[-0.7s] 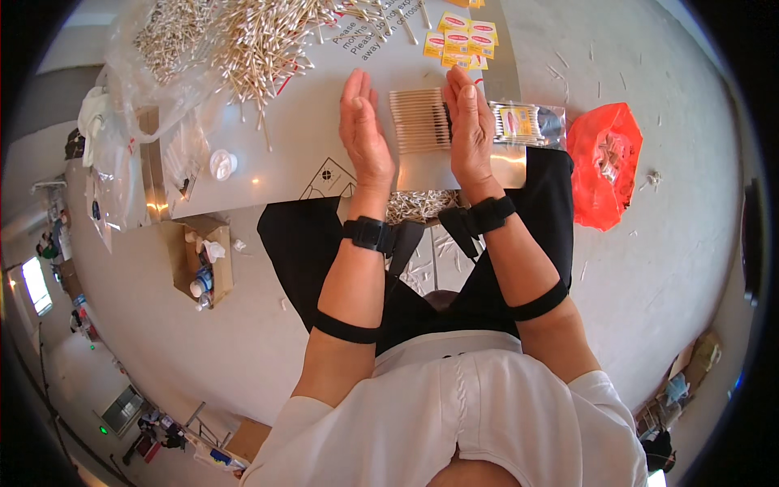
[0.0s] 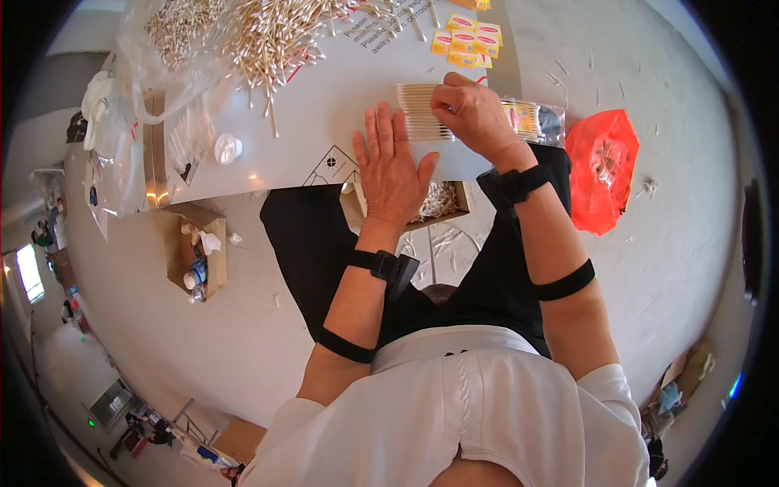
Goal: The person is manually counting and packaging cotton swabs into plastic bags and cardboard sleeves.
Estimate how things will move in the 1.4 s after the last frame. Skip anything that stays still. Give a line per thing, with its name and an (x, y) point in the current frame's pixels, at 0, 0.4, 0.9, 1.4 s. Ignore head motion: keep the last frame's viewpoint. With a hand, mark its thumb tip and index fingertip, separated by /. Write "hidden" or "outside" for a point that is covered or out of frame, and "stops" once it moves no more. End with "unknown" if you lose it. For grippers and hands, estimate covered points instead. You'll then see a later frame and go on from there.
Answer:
cotton swab: (422, 116) (423, 114) (427, 160) (430, 207)
left hand: (430, 153)/(397, 113) (420, 146)/(383, 114) (379, 147)/(354, 115) (365, 150)/(353, 129)
right hand: (438, 107)/(446, 107) (436, 107)/(444, 106) (454, 111)/(458, 108) (438, 210)/(444, 203)

